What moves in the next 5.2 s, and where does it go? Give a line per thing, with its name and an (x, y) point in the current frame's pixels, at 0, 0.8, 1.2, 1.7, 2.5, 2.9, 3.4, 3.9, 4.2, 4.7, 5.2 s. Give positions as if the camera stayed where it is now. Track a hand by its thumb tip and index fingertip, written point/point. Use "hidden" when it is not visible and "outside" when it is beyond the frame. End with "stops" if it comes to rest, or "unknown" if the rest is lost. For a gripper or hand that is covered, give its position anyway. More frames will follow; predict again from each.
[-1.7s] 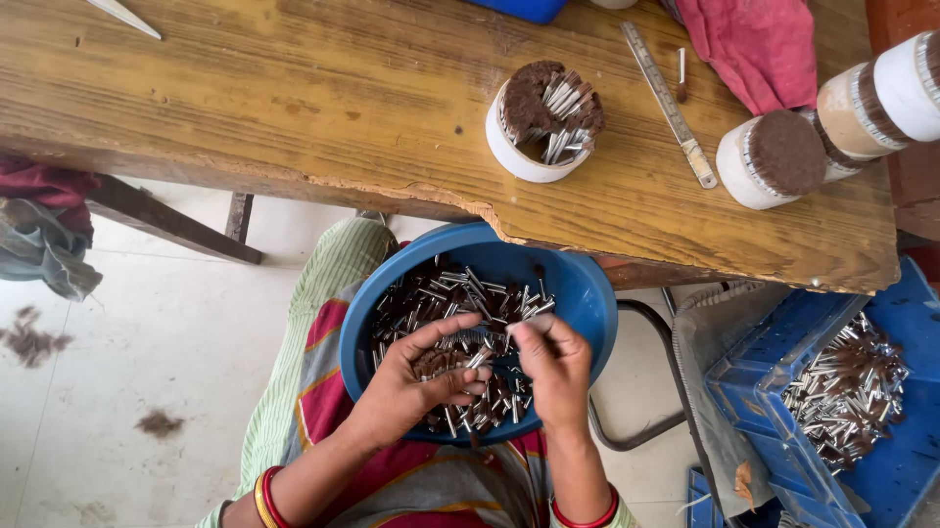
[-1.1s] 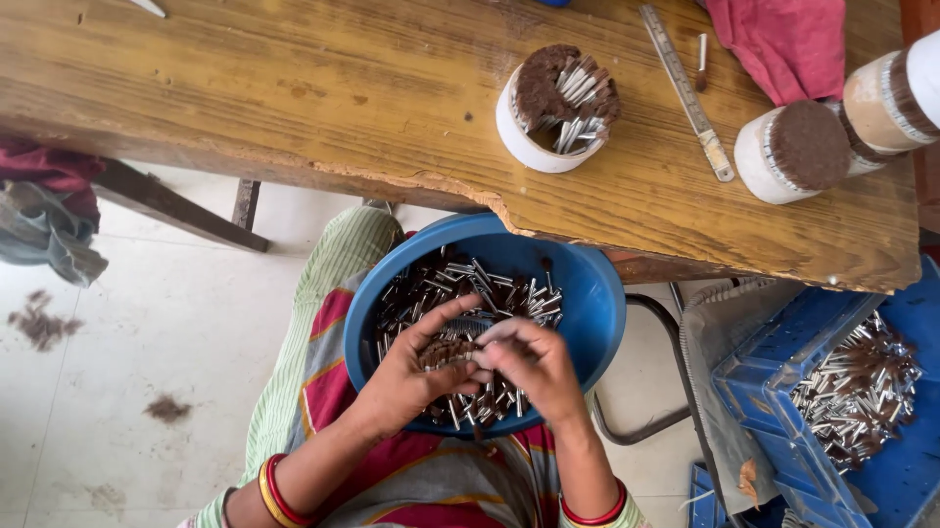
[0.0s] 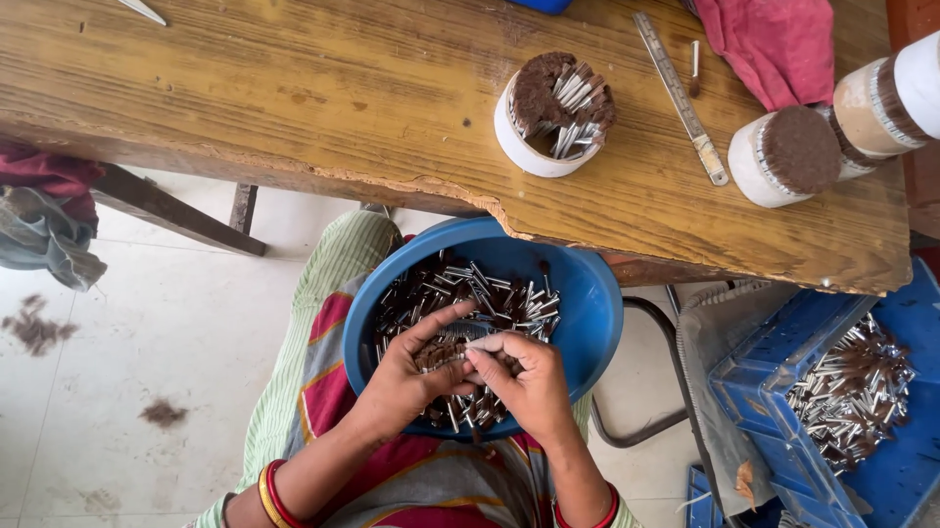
teal-handled scissors: (505, 358) (505, 358) (505, 358) (502, 362) (507, 386) (505, 383) (506, 386) (508, 386) (491, 354) stops
bunch of brown-bristled metal brush tips: (445, 356) (432, 352) (443, 355) (440, 355) (423, 365) (429, 369) (430, 366) (432, 369) (452, 361) stops
left hand: (468, 368)/(471, 307) (454, 367)/(461, 296) (459, 372)/(477, 313) (460, 359)/(479, 327) (453, 383)/(473, 312) (459, 393)/(482, 317) (458, 386)/(481, 312) (464, 392)/(488, 316) (469, 375)/(478, 305) (473, 376)/(483, 305) (476, 383)/(486, 310)
right hand: (473, 354)/(471, 348) (481, 341)/(477, 337) (552, 330)/(549, 352) (526, 377)/(521, 353) (548, 437)/(528, 369) (544, 421)/(521, 371) (551, 432)/(528, 377) (547, 424)/(527, 378) (511, 367)/(500, 349) (530, 331)/(515, 340) (507, 338)/(495, 344)

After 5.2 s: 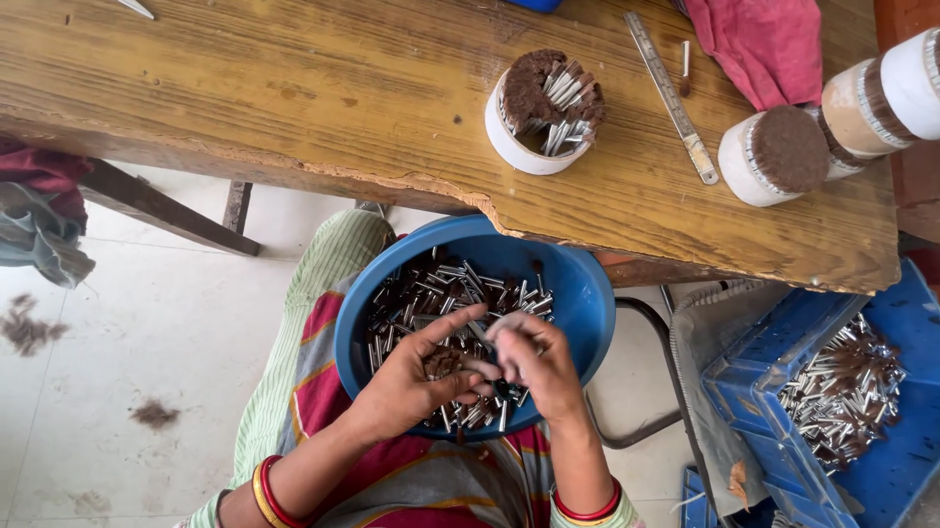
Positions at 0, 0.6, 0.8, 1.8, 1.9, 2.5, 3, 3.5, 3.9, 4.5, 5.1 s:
teal-handled scissors: (492, 356) (492, 356) (492, 356) (492, 356) (492, 356) (492, 356) (492, 356) (492, 356) (486, 373) (501, 389) (506, 395)
bunch of brown-bristled metal brush tips: (446, 362) (446, 353) (444, 347) (445, 351) (444, 352) (442, 350) (434, 345) (430, 348) (429, 348) (422, 371) (423, 374)
left hand: (473, 381)/(484, 307) (471, 370)/(474, 307) (468, 363)/(473, 305) (463, 364)/(476, 304) (467, 368)/(475, 298) (462, 365)/(468, 303) (459, 358)/(470, 302) (450, 351)/(467, 316) (443, 348)/(461, 306) (453, 388)/(475, 317) (451, 397)/(481, 323)
right hand: (504, 335)/(492, 341) (482, 354)/(474, 346) (482, 345)/(482, 343) (532, 319)/(529, 338) (479, 348)/(475, 342) (501, 317)/(497, 318) (463, 333)/(464, 333) (515, 364)/(519, 361) (514, 393)/(517, 352) (542, 435)/(523, 378) (545, 439)/(523, 387)

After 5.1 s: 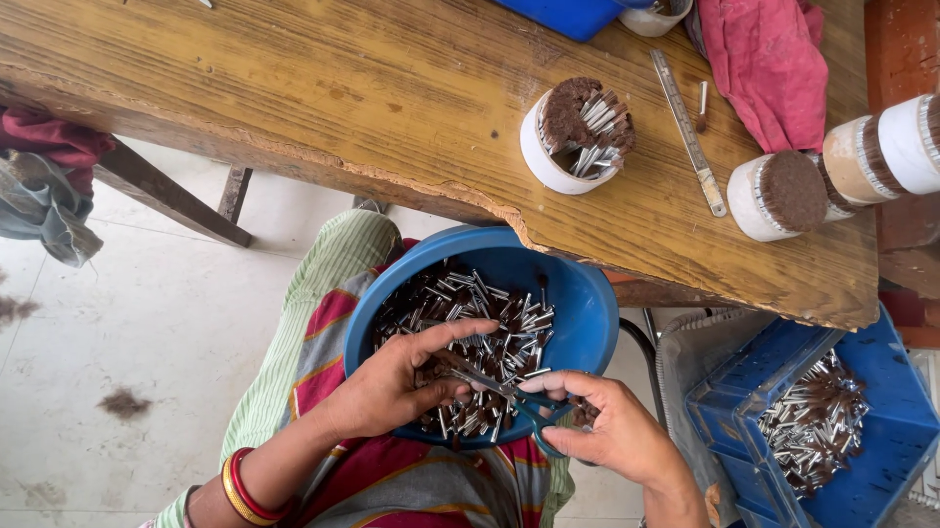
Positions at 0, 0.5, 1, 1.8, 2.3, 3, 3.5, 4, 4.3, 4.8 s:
teal-handled scissors: (515, 396) (503, 366) (503, 351) stops
bunch of brown-bristled metal brush tips: (436, 371) (450, 358) (448, 354) (432, 340) (441, 336) (437, 339) (456, 348) (459, 355) (442, 348) (436, 342)
left hand: (461, 395)/(496, 324) (464, 373)/(480, 306) (471, 371)/(480, 298) (461, 355)/(468, 298) (456, 342)/(472, 299) (456, 352)/(459, 281) (477, 364)/(483, 292) (485, 374)/(488, 296) (458, 343)/(456, 320) (450, 337)/(458, 314)
right hand: (546, 441)/(527, 390) (526, 392)/(519, 359) (502, 337)/(496, 340) (495, 314)/(495, 314) (446, 258)/(444, 248) (481, 303)/(488, 303) (540, 320)/(526, 329) (525, 324)/(516, 326) (548, 331)/(541, 342) (504, 382)/(490, 369)

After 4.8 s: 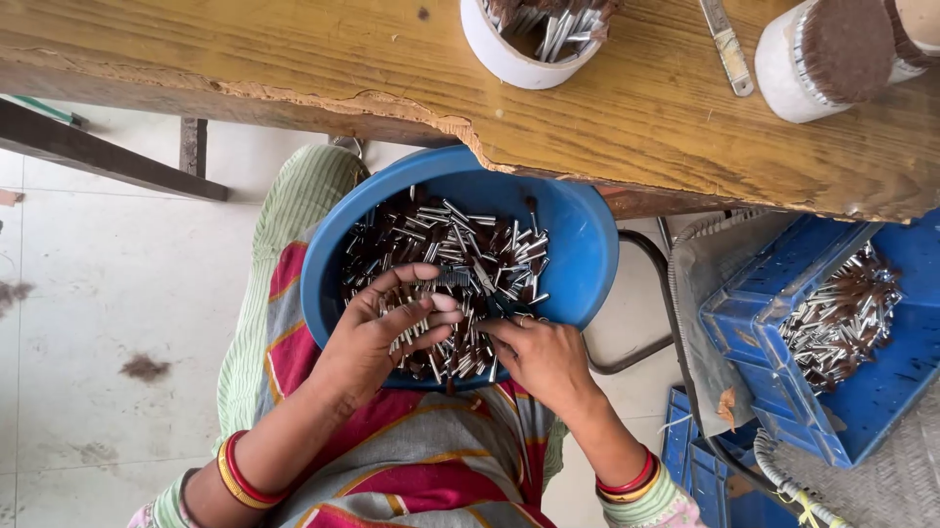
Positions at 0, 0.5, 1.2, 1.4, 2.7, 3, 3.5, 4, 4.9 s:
bunch of brown-bristled metal brush tips: (408, 307) (415, 334) (426, 335) (420, 323) (443, 323) (434, 327) (427, 328) (413, 316) (438, 319)
left hand: (422, 300)/(432, 272) (432, 304)/(448, 298) (450, 317)/(466, 306) (428, 286)/(447, 285) (466, 346)/(460, 255) (458, 343)/(459, 269) (450, 346)/(461, 278) (435, 319)/(444, 272) (452, 333)/(462, 261)
right hand: (495, 341)/(478, 328) (497, 334)/(482, 323) (484, 323)/(475, 314) (468, 263)/(463, 237) (487, 330)/(462, 301) (493, 306)/(484, 313) (480, 307)/(474, 309) (472, 89)/(431, 51) (522, 292)/(506, 300)

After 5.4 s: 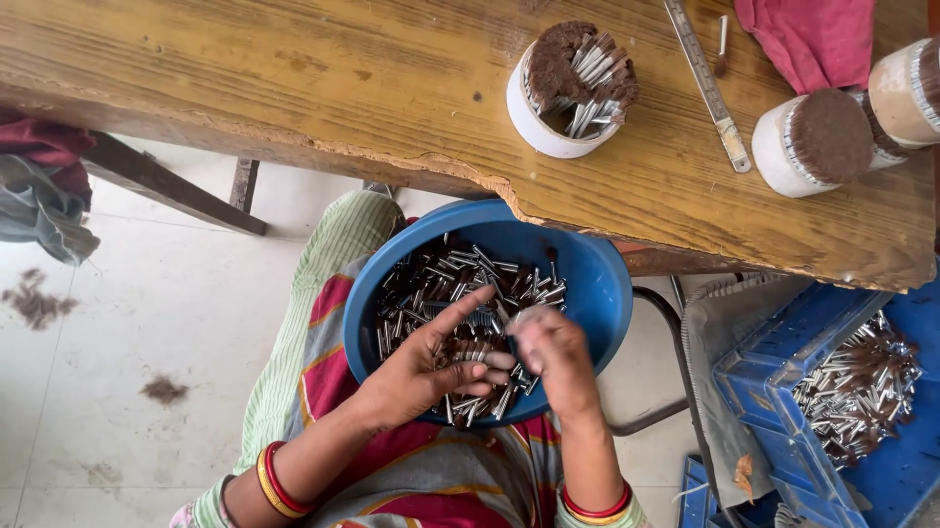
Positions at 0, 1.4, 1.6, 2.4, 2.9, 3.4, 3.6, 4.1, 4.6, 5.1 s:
bunch of brown-bristled metal brush tips: (466, 352) (463, 348) (463, 351) (468, 356) (460, 356) (441, 340) (438, 340) (452, 343) stops
left hand: (481, 369)/(487, 291) (479, 366)/(484, 301) (480, 367)/(484, 300) (488, 375)/(495, 304) (489, 371)/(494, 300) (445, 334)/(450, 309) (447, 335)/(455, 311) (466, 357)/(468, 283) (472, 361)/(475, 281) (471, 359)/(481, 301)
right hand: (522, 327)/(510, 330) (520, 331)/(510, 330) (524, 333)/(513, 340) (519, 330)/(512, 345) (494, 342)/(483, 340) (515, 304)/(504, 303) (624, 129)/(601, 99) (520, 316)/(508, 324) (517, 319)/(509, 331) (554, 296)/(544, 323)

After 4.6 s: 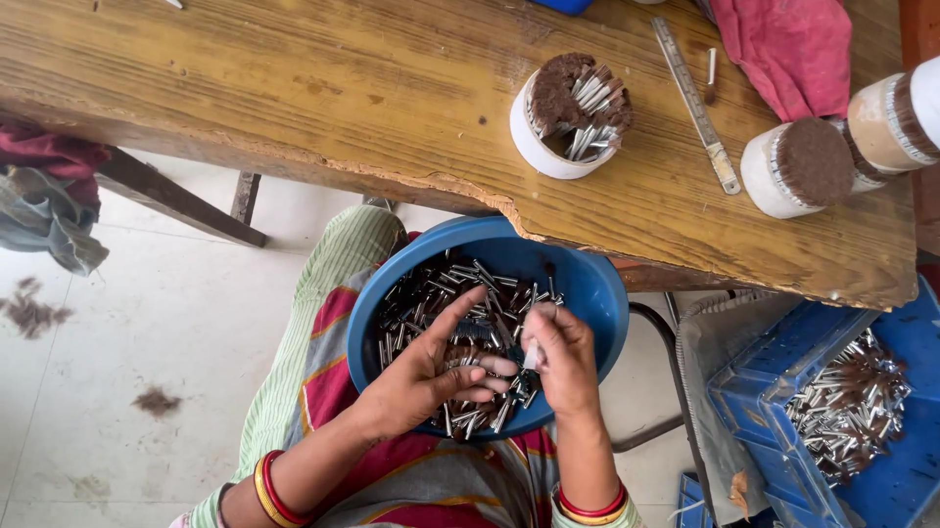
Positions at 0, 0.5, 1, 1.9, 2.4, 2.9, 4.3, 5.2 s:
bunch of brown-bristled metal brush tips: (464, 358) (461, 354) (463, 361) (461, 351) (488, 354) outside hidden hidden
thick bundle of brown-bristled metal brush tips: (555, 92) (555, 92) (555, 92) (555, 92) (555, 92) (555, 92) (574, 97) (463, 393)
left hand: (479, 371)/(481, 293) (476, 370)/(487, 313) (483, 379)/(490, 316) (472, 368)/(473, 290) (476, 374)/(476, 291) (487, 339)/(503, 277) (500, 151)/(487, 91) (479, 388)/(460, 296)
right hand: (521, 331)/(513, 342) (558, 309)/(547, 335) (489, 354)/(478, 352) (517, 331)/(511, 341) (501, 332)/(495, 340) outside (559, 108)/(575, 108) (485, 430)/(451, 358)

